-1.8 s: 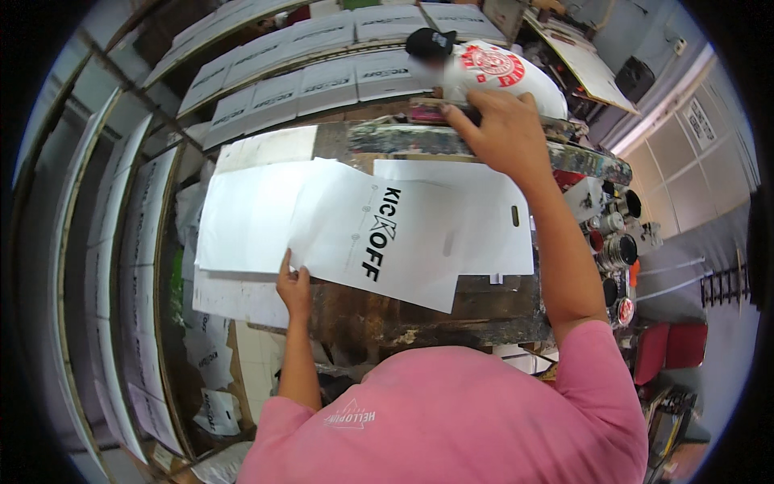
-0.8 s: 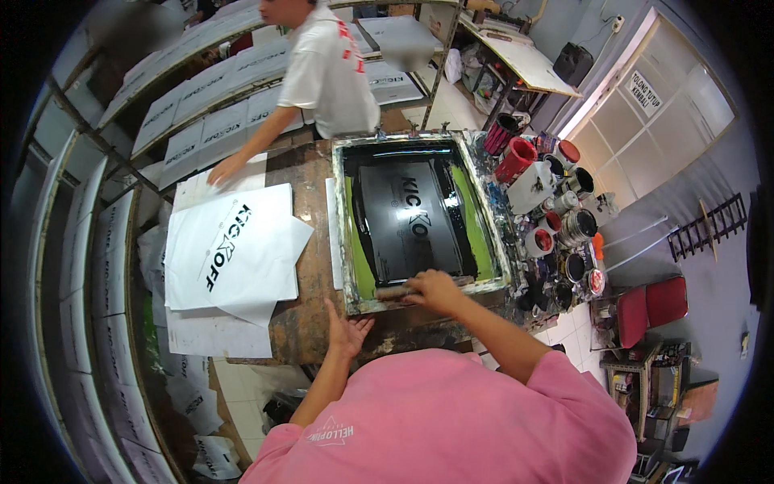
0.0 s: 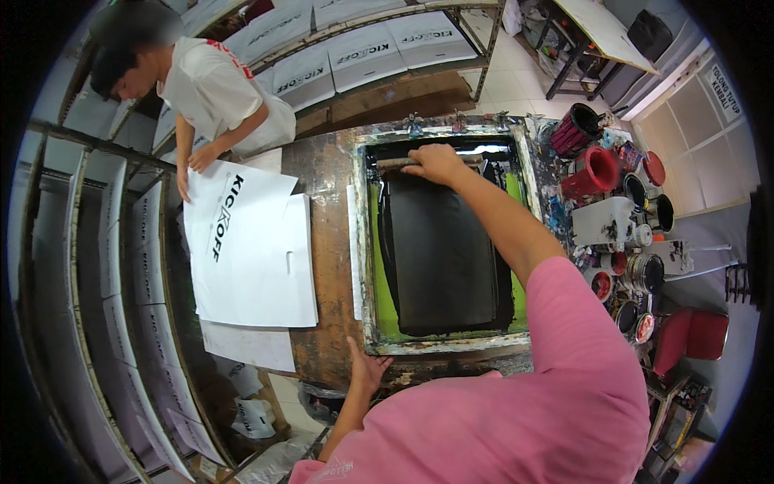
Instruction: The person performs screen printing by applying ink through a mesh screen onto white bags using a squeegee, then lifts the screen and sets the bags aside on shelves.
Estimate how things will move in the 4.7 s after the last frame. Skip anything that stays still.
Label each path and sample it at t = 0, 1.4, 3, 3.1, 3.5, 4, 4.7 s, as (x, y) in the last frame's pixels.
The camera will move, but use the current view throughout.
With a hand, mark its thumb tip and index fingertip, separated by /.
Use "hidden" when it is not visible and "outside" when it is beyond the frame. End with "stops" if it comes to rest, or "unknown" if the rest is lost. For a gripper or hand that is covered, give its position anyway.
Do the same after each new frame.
screen printing frame with green mesh: (445, 240) (470, 223) (449, 242) (449, 242) (449, 242) (449, 242) (458, 255)
wooden squeegee: (429, 162) (410, 244) (450, 327) (451, 327) (435, 212) (426, 174) (459, 294)
left hand: (347, 336)/(372, 336) (420, 324)/(384, 296) (351, 327)/(387, 321) (352, 327)/(387, 322) (350, 336)/(377, 339) (343, 342)/(372, 338) (330, 343)/(361, 298)
right hand: (404, 171)/(415, 161) (383, 255)/(429, 221) (432, 339)/(437, 323) (433, 339)/(436, 322) (419, 225)/(421, 209) (405, 186)/(414, 174) (422, 308)/(446, 290)

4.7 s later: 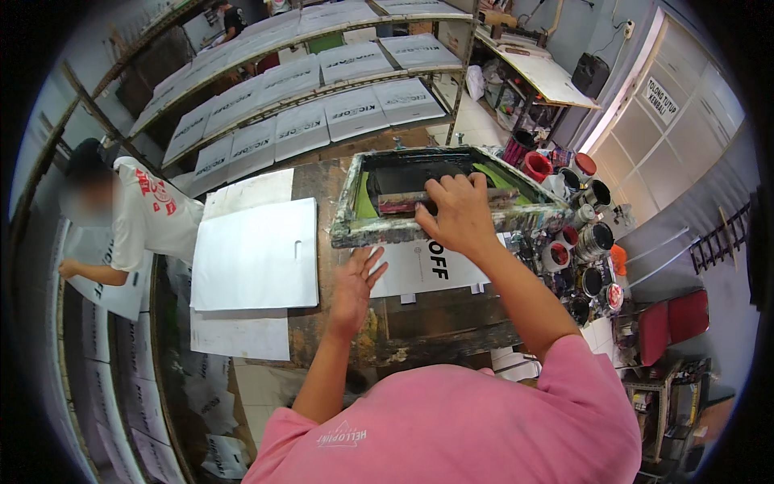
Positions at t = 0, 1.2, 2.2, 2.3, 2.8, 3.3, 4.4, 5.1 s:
screen printing frame with green mesh: (438, 194) (435, 158) (428, 231) (428, 231) (428, 231) (428, 231) (447, 168) (440, 149)
wooden squeegee: (443, 200) (416, 127) (438, 299) (437, 304) (414, 203) (436, 274) (429, 164) (436, 125)
white KICKOFF bag: (429, 264) (347, 267) (255, 254) (255, 254) (255, 254) (255, 254) hidden hidden
white KICKOFF bag: hidden (432, 206) (432, 206) (432, 206) (432, 206) (432, 206) (432, 206) (415, 213)
left hand: (345, 268)/(367, 246) (285, 309)/(265, 291) (348, 306)/(382, 311) (351, 309)/(380, 316) (350, 318)/(373, 330) (353, 313)/(376, 322) (404, 305)/(371, 285) (348, 284)/(335, 264)
right hand: (419, 213)/(434, 200) (408, 125)/(427, 125) (421, 313)/(425, 299) (421, 318)/(421, 302) (401, 216)/(402, 204) (418, 281)/(424, 272) (414, 160)/(434, 154) (411, 124)/(428, 118)

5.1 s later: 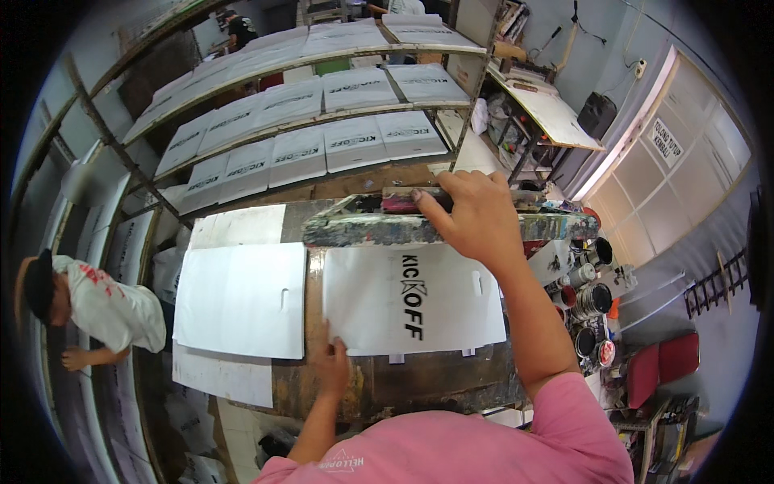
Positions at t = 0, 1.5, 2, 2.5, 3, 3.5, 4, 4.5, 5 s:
screen printing frame with green mesh: (447, 218) (422, 289) (422, 289) (422, 289) (428, 277) (440, 236) (438, 225) (445, 243) (441, 250)
wooden squeegee: (447, 200) (420, 249) (417, 269) (430, 355) (443, 338) (440, 237) (434, 212) (438, 246) (440, 264)
white KICKOFF bag: (414, 299) (241, 371) (241, 371) (241, 371) hidden hidden hidden hidden hidden
white KICKOFF bag: hidden hidden hidden hidden hidden (416, 311) (416, 311) (386, 316) (268, 348)
left hand: (336, 342)/(324, 320) (341, 370)/(366, 374) (335, 373)/(362, 379) (341, 364)/(368, 368) (332, 367)/(366, 354) (398, 364)/(367, 337) (404, 364)/(367, 339) (328, 349)/(319, 332) (222, 355)/(208, 347)
right hand: (420, 198)/(440, 187) (418, 260)/(404, 245) (401, 283)/(401, 263) (412, 365)/(421, 351) (423, 347)/(430, 327) (432, 244)/(443, 226) (427, 217)/(441, 201) (433, 251)/(447, 237) (434, 270)/(448, 247)

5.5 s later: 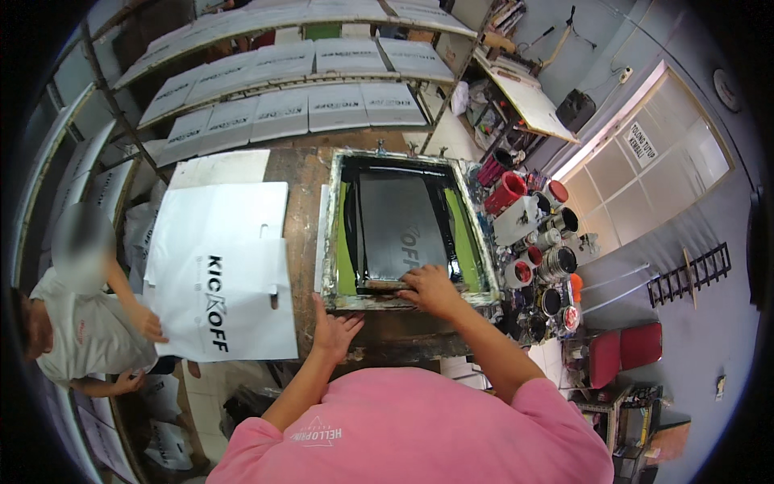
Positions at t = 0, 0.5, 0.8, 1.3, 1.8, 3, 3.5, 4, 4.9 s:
screen printing frame with green mesh: (403, 230) (396, 231) (396, 231) (396, 231) (424, 194) (427, 161) (413, 185) (404, 227) (400, 234)
wooden squeegee: (414, 287) (396, 268) (389, 197) (411, 290) (433, 194) (430, 140) (422, 167) (415, 279) (392, 236)
white KICKOFF bag: (390, 260) (390, 260) (390, 260) (390, 260) (390, 260) (371, 236) (238, 280) (253, 265) (253, 265)
left hand: (312, 295)/(339, 299) (314, 310)/(336, 323) (312, 312)/(334, 326) (318, 302)/(343, 307) (348, 257)/(347, 229) (283, 284)/(270, 267) (190, 307)/(164, 300) (315, 293)/(343, 294) (314, 307)/(337, 323)
right hand: (400, 296)/(402, 279) (384, 282)/(381, 261) (375, 204)/(381, 195) (397, 298)/(400, 285) (412, 201)/(427, 195) (417, 137)/(433, 136) (413, 171)/(429, 155) (415, 284)/(404, 267) (378, 248)/(377, 230)

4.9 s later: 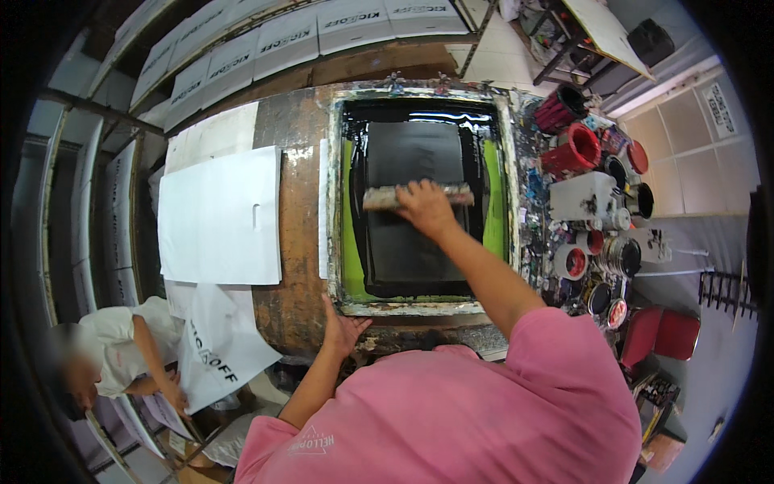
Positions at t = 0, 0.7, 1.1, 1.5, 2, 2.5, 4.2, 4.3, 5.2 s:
screen printing frame with green mesh: (421, 200) (421, 200) (441, 181) (449, 151) (440, 115) (446, 128) (423, 201) stops
wooden squeegee: (417, 196) (431, 288) (440, 233) (433, 166) (448, 89) (453, 120) (427, 278) (427, 270) (434, 274)
white KICKOFF bag: (419, 210) (419, 210) (419, 210) (419, 210) (419, 210) (423, 206) (214, 319) stops
left hand: (322, 293)/(355, 296) (326, 290)/(360, 281) (286, 297)/(321, 242) (388, 285)/(352, 251) (382, 270)/(354, 244) (385, 254)/(369, 230) (320, 294)/(356, 303) (320, 295)/(356, 303) (315, 298)/(360, 294)
right hand: (399, 212)/(399, 190) (410, 297)/(417, 279) (399, 243)/(430, 218) (387, 179)/(435, 148) (377, 88)/(437, 74) (382, 127)/(438, 107) (407, 294)/(408, 270) (407, 285)/(408, 261) (407, 280)/(421, 264)

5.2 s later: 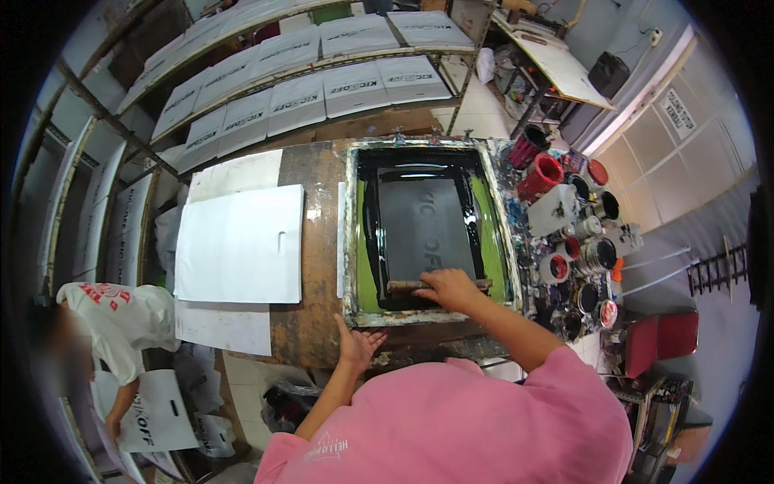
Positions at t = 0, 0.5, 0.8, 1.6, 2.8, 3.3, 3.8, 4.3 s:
screen printing frame with green mesh: (426, 232) (437, 201) (441, 177) (438, 155) (422, 233) (422, 233) (422, 233) (431, 225)
wooden squeegee: (438, 287) (449, 214) (444, 154) (446, 122) (422, 185) (418, 208) (431, 301) (438, 279)
white KICKOFF bag: hidden (420, 266) (420, 266) (391, 240) (218, 257) (218, 257) (218, 257) hidden
left hand: (333, 313)/(370, 317) (332, 286)/(361, 249) (386, 306)/(356, 280) (307, 286)/(294, 264) (335, 314)/(357, 333) (333, 317)/(362, 331) (337, 310)/(364, 318) (317, 306)/(361, 297)
right hand: (416, 292)/(426, 281) (423, 220)/(441, 203) (420, 158)/(442, 143) (422, 119)/(446, 116) (414, 196)/(405, 181) (399, 219)/(402, 204) (409, 312)/(415, 295) (419, 287)/(428, 268)

